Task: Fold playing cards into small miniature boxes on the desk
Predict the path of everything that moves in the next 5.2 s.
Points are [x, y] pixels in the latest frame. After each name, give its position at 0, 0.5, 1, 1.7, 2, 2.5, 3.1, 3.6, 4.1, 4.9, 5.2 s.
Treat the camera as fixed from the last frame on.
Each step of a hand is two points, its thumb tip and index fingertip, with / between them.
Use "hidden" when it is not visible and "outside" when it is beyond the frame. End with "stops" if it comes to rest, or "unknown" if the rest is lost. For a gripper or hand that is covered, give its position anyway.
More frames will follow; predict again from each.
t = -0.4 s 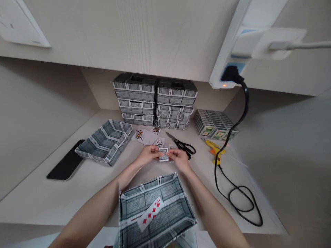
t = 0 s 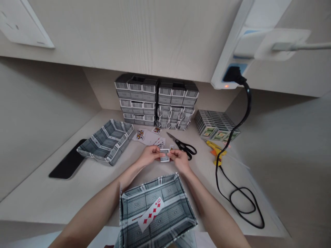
grey-backed playing card: [164, 155] [164, 155] [163, 155] [163, 155] [163, 155] [164, 154] [166, 152] [167, 150] [167, 150] [164, 163] [164, 163]
left hand: [166, 154]/[160, 154] [166, 154]/[160, 153] [165, 152]/[163, 152] [165, 150]/[162, 151] [163, 148]/[159, 153] [164, 150]/[159, 157] [165, 153]/[161, 161] [166, 153]/[162, 161] [165, 153]/[161, 160] [162, 154]/[164, 146] [163, 153]/[165, 151]
right hand: [166, 154]/[168, 155] [166, 154]/[168, 155] [166, 154]/[167, 156] [167, 153]/[167, 155] [166, 153]/[167, 155] [167, 152]/[168, 154] [168, 151]/[169, 153] [170, 150]/[170, 151] [170, 150]/[171, 151] [175, 145]/[176, 155] [172, 147]/[172, 156]

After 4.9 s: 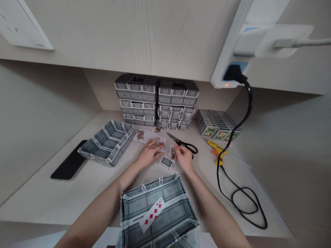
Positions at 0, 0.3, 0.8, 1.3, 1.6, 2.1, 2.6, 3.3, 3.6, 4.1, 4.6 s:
grey-backed playing card: [162, 143] [162, 144] [164, 146] [171, 147] [170, 149] [165, 151] stops
left hand: [163, 154]/[165, 146] [164, 153]/[166, 151] [159, 149]/[162, 146] [165, 155]/[167, 153] [167, 155]/[166, 143] [165, 150]/[163, 150] [164, 149]/[164, 148] [165, 149]/[164, 150] stops
right hand: [176, 146]/[177, 155] [173, 147]/[173, 156] [168, 151]/[171, 144] [164, 156]/[171, 142] [165, 156]/[167, 151] [164, 155]/[164, 151] [167, 152]/[168, 151] stops

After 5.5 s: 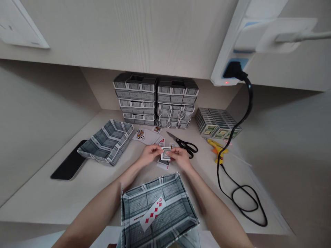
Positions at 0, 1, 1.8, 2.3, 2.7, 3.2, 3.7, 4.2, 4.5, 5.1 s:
left hand: [165, 151]/[163, 154] [164, 151]/[162, 153] [163, 149]/[162, 152] [163, 148]/[161, 152] [164, 148]/[162, 152] [164, 150]/[162, 150] [165, 150]/[162, 155] [157, 145]/[156, 138] [156, 145]/[152, 137] [149, 141]/[147, 135]
right hand: [166, 153]/[170, 153] [169, 148]/[170, 153] [167, 149]/[169, 160] [167, 150]/[169, 161] [167, 150]/[171, 160] [165, 154]/[166, 162] [163, 156]/[162, 160] [172, 150]/[175, 158] stops

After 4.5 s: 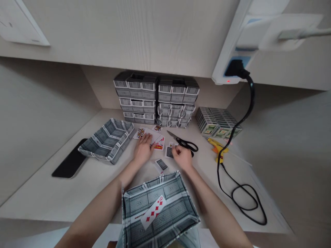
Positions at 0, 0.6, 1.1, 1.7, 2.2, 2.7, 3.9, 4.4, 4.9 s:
grey-backed playing card: [170, 152] [170, 152] [171, 156] [174, 161] stops
grey-backed playing card: [152, 136] [155, 138] [171, 147] [173, 145] [171, 148] [166, 150] stops
left hand: [156, 144]/[153, 136] [149, 140]/[148, 134] [165, 154]/[168, 146] [168, 154]/[166, 142] [169, 155]/[167, 151] [165, 147]/[164, 145] [165, 151]/[164, 150] stops
right hand: [173, 147]/[176, 156] [172, 148]/[173, 156] [165, 154]/[170, 138] [170, 147]/[171, 143] [170, 147]/[171, 147] [167, 150]/[166, 149] [168, 150]/[169, 151] stops

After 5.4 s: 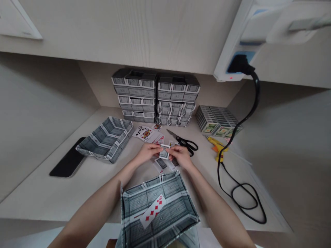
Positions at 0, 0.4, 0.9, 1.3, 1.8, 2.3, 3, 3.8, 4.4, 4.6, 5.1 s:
grey-backed playing card: [164, 152] [163, 153] [163, 153] [162, 152] [167, 147] [167, 148] [167, 145] [166, 151] stops
right hand: [167, 150]/[167, 153] [165, 151]/[166, 153] [165, 151]/[165, 154] [165, 150]/[167, 153] [168, 147]/[171, 150] [169, 149]/[172, 150] [175, 143]/[170, 146] [167, 148]/[168, 150] [168, 149]/[168, 150] [168, 149]/[168, 150] [166, 150]/[168, 153]

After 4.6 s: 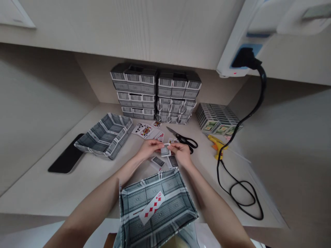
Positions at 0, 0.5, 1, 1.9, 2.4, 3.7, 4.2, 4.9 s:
grey-backed playing card: [165, 149] [164, 150] [163, 150] [165, 147] [165, 148] [158, 145] stops
left hand: [165, 146]/[164, 146] [164, 145]/[161, 148] [162, 144]/[160, 150] [164, 144]/[161, 150] [165, 146]/[161, 154] [148, 134]/[148, 133] [149, 138]/[147, 130] [147, 142]/[152, 134]
right hand: [168, 147]/[167, 147] [166, 147]/[167, 150] [165, 146]/[167, 150] [168, 144]/[169, 148] [167, 145]/[169, 149] [172, 142]/[174, 147] [171, 143]/[172, 149] [170, 145]/[172, 151]

